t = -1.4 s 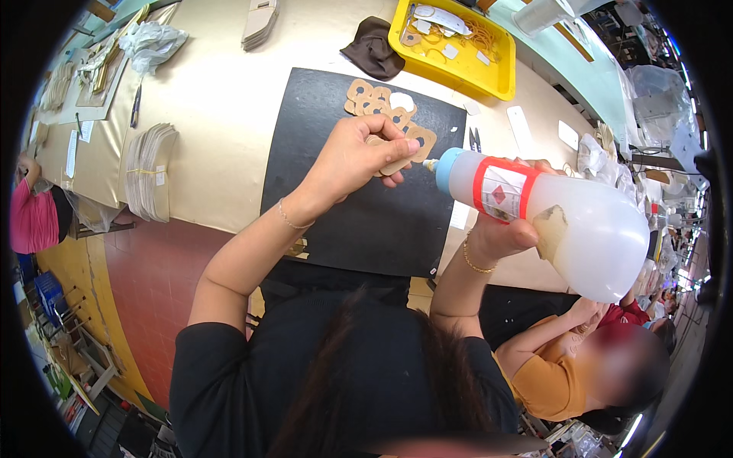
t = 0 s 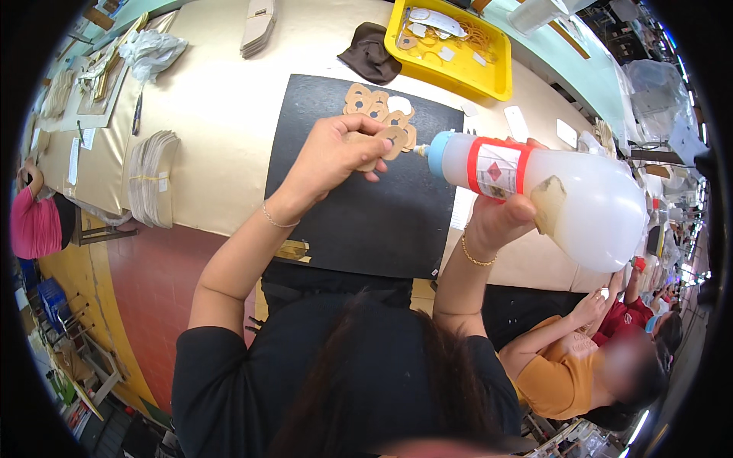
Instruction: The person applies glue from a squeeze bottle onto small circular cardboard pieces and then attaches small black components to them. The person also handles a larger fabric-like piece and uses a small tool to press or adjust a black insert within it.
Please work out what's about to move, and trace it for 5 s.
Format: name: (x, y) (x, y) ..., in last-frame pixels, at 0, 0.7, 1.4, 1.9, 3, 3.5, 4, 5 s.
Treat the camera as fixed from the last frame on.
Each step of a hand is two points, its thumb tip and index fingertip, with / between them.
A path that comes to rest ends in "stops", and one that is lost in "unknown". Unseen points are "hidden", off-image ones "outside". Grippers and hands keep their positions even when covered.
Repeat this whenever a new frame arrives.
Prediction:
plastic glue bottle with red label: (536, 187) (539, 198) (526, 204) (527, 207) (531, 191) (532, 213) (533, 212) (531, 188)
stack of small tan cardboard pieces: (387, 142) (391, 158) (388, 156) hidden (390, 169) (392, 161) (382, 143) (387, 159)
left hand: (390, 143)/(386, 138) (407, 154)/(400, 154) (410, 157)/(397, 157) (369, 116)/(359, 116) (407, 164)/(403, 164) (410, 153)/(402, 157) (399, 136)/(391, 139) (408, 160)/(401, 154)
right hand: (512, 210)/(552, 149) (505, 218)/(552, 153) (493, 232)/(533, 156) (511, 240)/(540, 160) (489, 209)/(543, 148) (498, 243)/(534, 159) (506, 242)/(542, 166) (499, 210)/(542, 146)

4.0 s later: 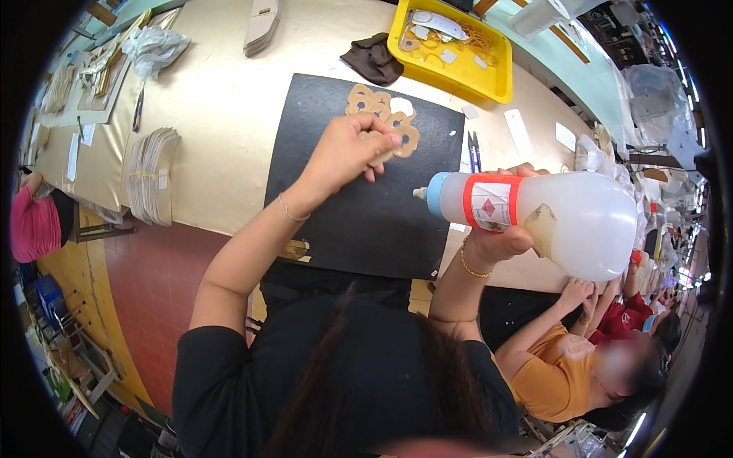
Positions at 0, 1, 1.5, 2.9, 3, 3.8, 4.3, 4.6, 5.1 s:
plastic glue bottle with red label: (533, 214) (533, 191) (531, 188) (517, 196) (513, 202) (509, 213) stops
stack of small tan cardboard pieces: (384, 144) (389, 159) (390, 163) (334, 92) (341, 96) (315, 86) (310, 92) (315, 94) (321, 98)
left hand: (401, 138)/(392, 140) (409, 161)/(402, 155) (412, 161)/(405, 162) (339, 65)/(353, 69) (338, 64)/(352, 72) (305, 46)/(307, 72) (294, 49)/(319, 54) (297, 52)/(318, 46) (306, 53)/(325, 53)
right hand: (507, 243)/(542, 168) (500, 211)/(542, 149) (493, 207)/(541, 147) (507, 183)/(519, 186) (500, 190)/(516, 196) (494, 117)/(523, 106) (432, 50)/(431, 48) (409, 48)/(420, 52) (438, 54)/(439, 50)

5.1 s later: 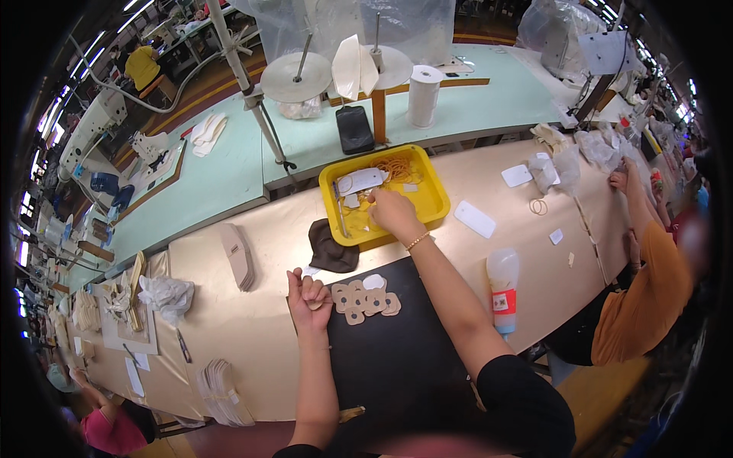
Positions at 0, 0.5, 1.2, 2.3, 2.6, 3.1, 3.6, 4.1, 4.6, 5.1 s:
stack of small tan cardboard pieces: (315, 303) (354, 311) (372, 331) (386, 368) (383, 363) (385, 359) (387, 359) (387, 363) (388, 364) (396, 358)
left hand: (284, 273)/(296, 270) (338, 277)/(359, 278) (346, 303)/(361, 285) (382, 377)/(381, 361) (384, 369)/(379, 356) (389, 363)/(383, 352) (388, 363)/(383, 352) (388, 368)/(384, 357) (385, 367)/(382, 353) (395, 366)/(391, 354)
right hand: (375, 208)/(374, 201) (360, 311)/(355, 300) (372, 349)/(371, 330) (409, 381)/(404, 335) (410, 375)/(409, 330) (411, 361)/(399, 334) (415, 362)/(398, 353) (416, 372)/(407, 349) (406, 380)/(382, 375) (416, 381)/(420, 340)

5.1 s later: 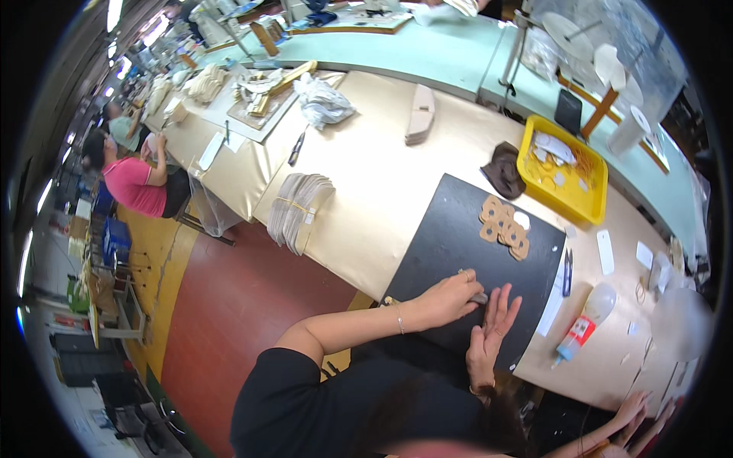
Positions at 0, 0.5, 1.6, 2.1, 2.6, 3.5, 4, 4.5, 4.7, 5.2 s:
stack of small tan cardboard pieces: (479, 298) (479, 296) (469, 296) (455, 276) (460, 253) (487, 290) (483, 240) (483, 238) (488, 236) (506, 278)
yellow rubber band: hidden hidden hidden hidden (573, 177) (489, 267) (495, 257) (501, 258) (517, 253) (510, 260)
left hand: (472, 304)/(478, 291) (472, 304)/(477, 291) (461, 301)/(468, 291) (454, 280)/(454, 272) (458, 253)/(457, 251) (483, 294)/(486, 286) (480, 246)/(479, 241) (481, 241)/(488, 232) (491, 246)/(495, 230) (501, 286)/(511, 266)
right hand: (478, 330)/(521, 294) (477, 328)/(515, 290) (479, 306)/(491, 281) (548, 173)/(549, 169) (580, 173)/(582, 171) (482, 304)/(492, 268) (501, 279)/(498, 274) (522, 272)/(519, 282) (548, 270)/(549, 260) (504, 281)/(512, 268)

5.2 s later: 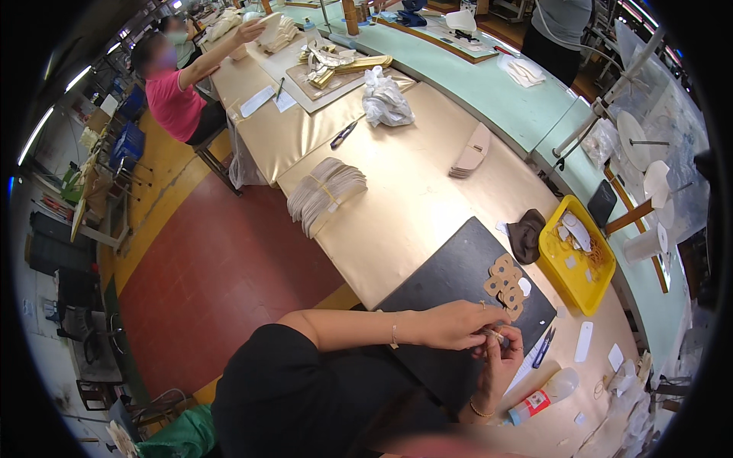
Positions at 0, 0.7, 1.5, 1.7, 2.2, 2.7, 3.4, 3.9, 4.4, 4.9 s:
stack of small tan cardboard pieces: (494, 335) (483, 325) (472, 321) (464, 307) (465, 322) (466, 311) (468, 343) (480, 301) (569, 210) (569, 210)
yellow rubber band: (503, 321) (491, 326) (498, 334) (493, 320) (492, 329) (514, 338) (494, 345) (502, 306) hidden hidden
left hand: (486, 341)/(503, 327) (486, 329)/(495, 317) (492, 323)/(501, 309) (490, 315)/(497, 300) (490, 322)/(497, 317) (493, 322)/(503, 308) (483, 348)/(495, 343) (501, 311)/(504, 302) (529, 313)/(533, 301) (465, 269)/(464, 265)
right hand: (490, 337)/(501, 327) (490, 345)/(494, 342) (514, 360)/(511, 361) (519, 358)/(518, 357) (490, 343)/(503, 342) (542, 363)/(549, 352) (490, 353)/(530, 335) (475, 345)/(481, 339) (491, 357)/(495, 353) (540, 403)/(562, 401)

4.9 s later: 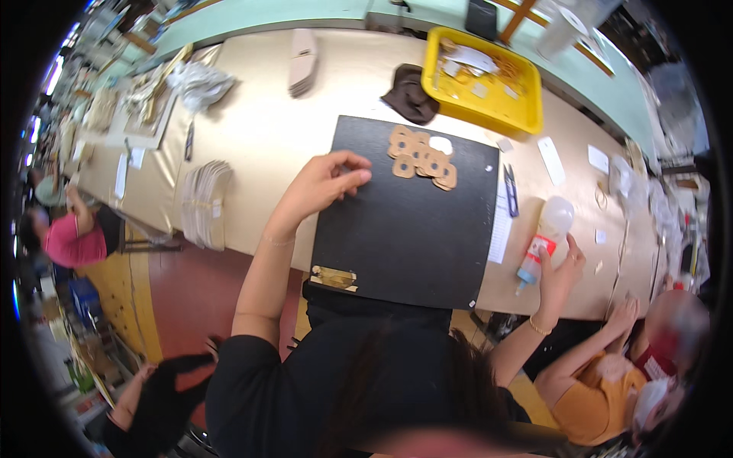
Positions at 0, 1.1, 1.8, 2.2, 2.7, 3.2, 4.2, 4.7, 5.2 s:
stack of beige slotted fabric pieces: (302, 62) (414, 213) (401, 235) (419, 271) (383, 273) (371, 258) (355, 182) (356, 182) (355, 170)
yellow rubber band: hidden (408, 221) (405, 260) (482, 263) (492, 161) hidden hidden hidden hidden
blue thread snips: (511, 191) (511, 191) (511, 191) (511, 191) (511, 191) (511, 191) (520, 188) (502, 212) (463, 237)
single beige slotted fabric piece: hidden hidden hidden hidden hidden hidden hidden (358, 177) (367, 192)
left hand: (362, 173)/(362, 168) (408, 247)/(429, 197) (399, 267)/(397, 216) (388, 304)/(411, 251) (372, 289)/(386, 265) (361, 268)/(370, 241) (336, 190)/(331, 157) (334, 194)/(328, 177) (334, 188)/(339, 172)
right hand: (547, 248)/(569, 234) (438, 227)/(446, 212) (427, 281)/(435, 267) (526, 245)/(516, 252) (499, 165)/(496, 171) (519, 136)/(524, 133) (520, 191)/(525, 191) (495, 210)/(500, 205) (432, 222)/(433, 214)

